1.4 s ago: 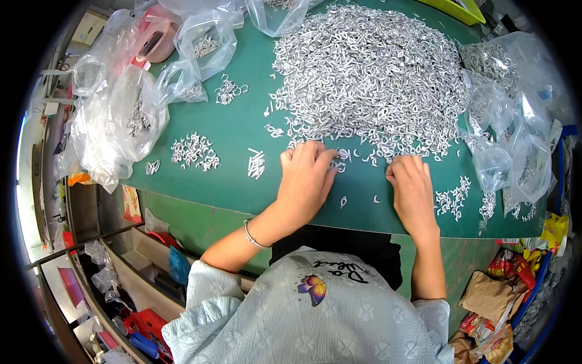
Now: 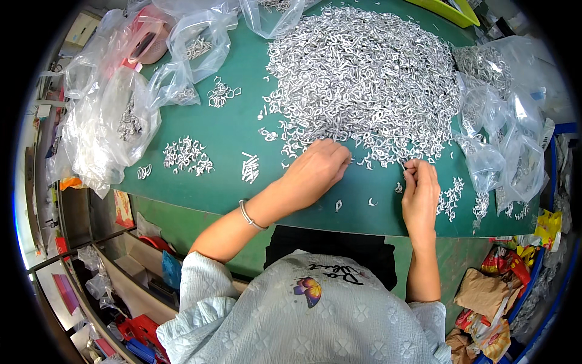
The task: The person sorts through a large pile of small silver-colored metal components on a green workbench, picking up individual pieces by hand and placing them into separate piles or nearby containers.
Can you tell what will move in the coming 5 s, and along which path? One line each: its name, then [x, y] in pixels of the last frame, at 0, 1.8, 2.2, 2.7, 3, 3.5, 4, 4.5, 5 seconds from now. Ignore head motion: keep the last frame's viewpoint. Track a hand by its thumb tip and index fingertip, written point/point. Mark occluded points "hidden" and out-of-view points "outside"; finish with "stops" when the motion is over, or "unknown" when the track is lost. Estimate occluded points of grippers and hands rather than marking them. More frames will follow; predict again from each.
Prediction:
left hand: [343, 168]/[346, 160] [373, 164]/[369, 157] [331, 149]/[340, 153] [256, 167]/[265, 159] [257, 169]/[262, 154] [313, 175]/[324, 148] [333, 172]/[349, 151] [325, 195]/[340, 176] [322, 181]/[326, 156]
right hand: [407, 174]/[407, 168] [412, 149]/[423, 131] [370, 174]/[381, 136] [386, 170]/[391, 139] [386, 187]/[387, 150] [367, 214]/[367, 182] [354, 173]/[355, 132] [380, 174]/[378, 156] [366, 169]/[367, 156]

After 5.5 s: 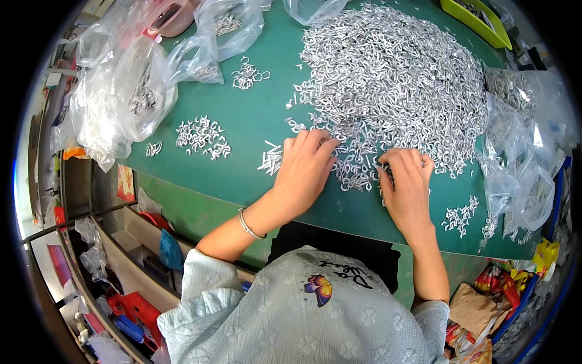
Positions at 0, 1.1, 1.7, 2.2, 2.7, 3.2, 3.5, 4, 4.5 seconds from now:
slightly curved silver metal strip: hidden [279, 167] [317, 176] hidden hidden hidden hidden hidden hidden
small silver metal piece: hidden hidden [357, 179] [365, 191] [513, 243] hidden hidden hidden hidden
left hand: [331, 161]/[339, 146] [272, 175]/[272, 168] [313, 183]/[313, 176] [331, 194]/[336, 182] [278, 173]/[278, 159] [283, 171]/[283, 157] [351, 192]/[362, 169] [350, 193]/[358, 180] [332, 188]/[337, 177]
right hand: [381, 171]/[382, 166] [303, 184]/[296, 172] [359, 184]/[360, 176] [378, 199]/[382, 194] [510, 245]/[511, 245] [510, 234]/[514, 231] [386, 199]/[392, 176] [374, 173]/[378, 167] [381, 174]/[380, 170]

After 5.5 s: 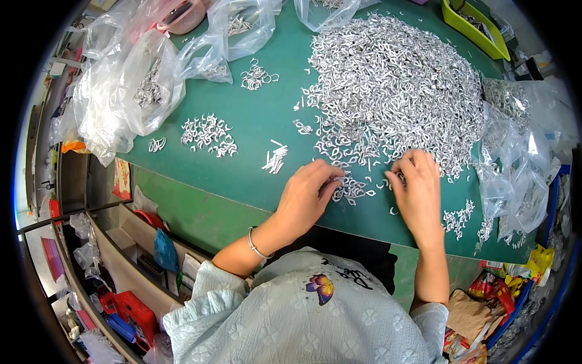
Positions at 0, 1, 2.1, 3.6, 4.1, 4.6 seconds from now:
straight silver metal bar: hidden hidden hidden [316, 201] [292, 164] [292, 164]
left hand: [336, 183]/[341, 173] [331, 175]/[337, 164] [336, 198]/[339, 192] [262, 193]/[264, 189] [276, 196]/[275, 182] [322, 204]/[326, 185]
right hand: [389, 173]/[396, 172] [376, 171]/[381, 168] [390, 213]/[394, 209] [318, 193]/[319, 192] [315, 162]/[315, 155] [347, 205]/[346, 201]

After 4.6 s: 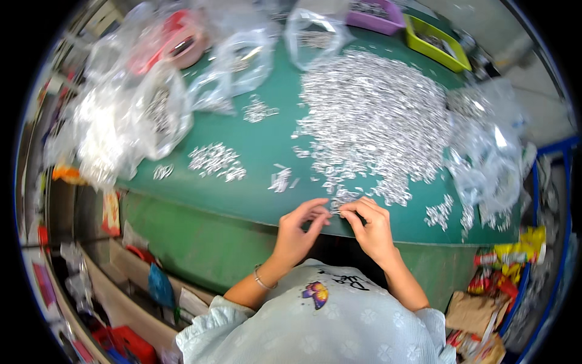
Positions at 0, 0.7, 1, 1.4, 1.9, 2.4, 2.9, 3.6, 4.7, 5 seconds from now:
small silver metal hook: [337, 211] [419, 228] [425, 228] hidden hidden hidden hidden hidden hidden hidden
left hand: [323, 217]/[324, 199] [330, 212]/[337, 204] [340, 217]/[346, 206] [354, 231]/[358, 222] [350, 234]/[357, 225] [346, 232]/[354, 225] [345, 221]/[352, 213] [352, 225]/[357, 218] [353, 233]/[360, 226] [353, 235]/[360, 226]
right hand: [345, 213]/[344, 210] [427, 228]/[425, 225] [427, 230]/[426, 227] [374, 220]/[377, 215] [393, 200]/[391, 191] [363, 201]/[363, 181] [363, 195]/[370, 169] [381, 184]/[379, 176] [379, 200]/[381, 196] [390, 196]/[392, 192]

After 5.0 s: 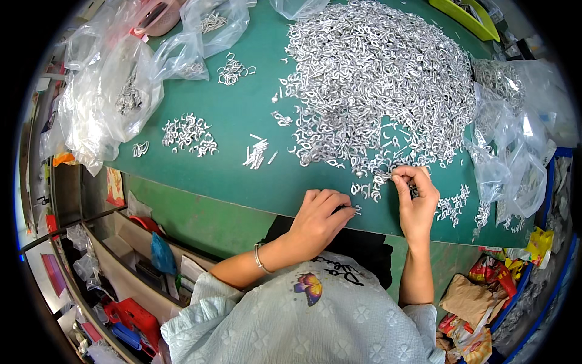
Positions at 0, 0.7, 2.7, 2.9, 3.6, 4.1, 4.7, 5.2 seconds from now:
left hand: [345, 220]/[353, 211] [358, 202]/[363, 186] [275, 161]/[274, 149] [277, 164]/[277, 149] [325, 152]/[330, 143] [349, 151]/[361, 135] [350, 203]/[358, 186] [352, 230]/[363, 212]
right hand: [394, 178]/[396, 173] [385, 186]/[386, 183] [327, 183]/[316, 160] [365, 165]/[364, 157] [372, 160]/[371, 144] [394, 154]/[395, 147] [367, 212]/[368, 204] [373, 188]/[371, 177]

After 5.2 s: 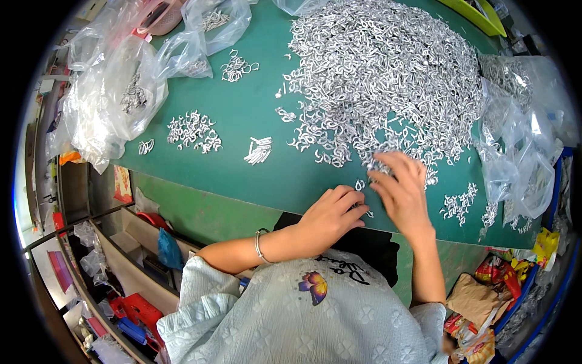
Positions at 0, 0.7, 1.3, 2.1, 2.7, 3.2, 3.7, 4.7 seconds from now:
thin silver metal bar: hidden hidden hidden hidden hidden [434, 135] [434, 146] [424, 150]
left hand: [357, 227]/[368, 209] [358, 224]/[363, 205] [359, 133]/[362, 116] [353, 227]/[369, 212] [359, 192]/[373, 175] [375, 137]/[377, 128] [377, 127]/[380, 124] [386, 133]/[391, 127]
right hand: [378, 184]/[376, 173] [400, 168]/[408, 146] [385, 145]/[387, 142] [403, 117]/[426, 94] [420, 148]/[422, 137] [436, 137]/[442, 137] [438, 150]/[443, 145] [430, 152]/[430, 148]

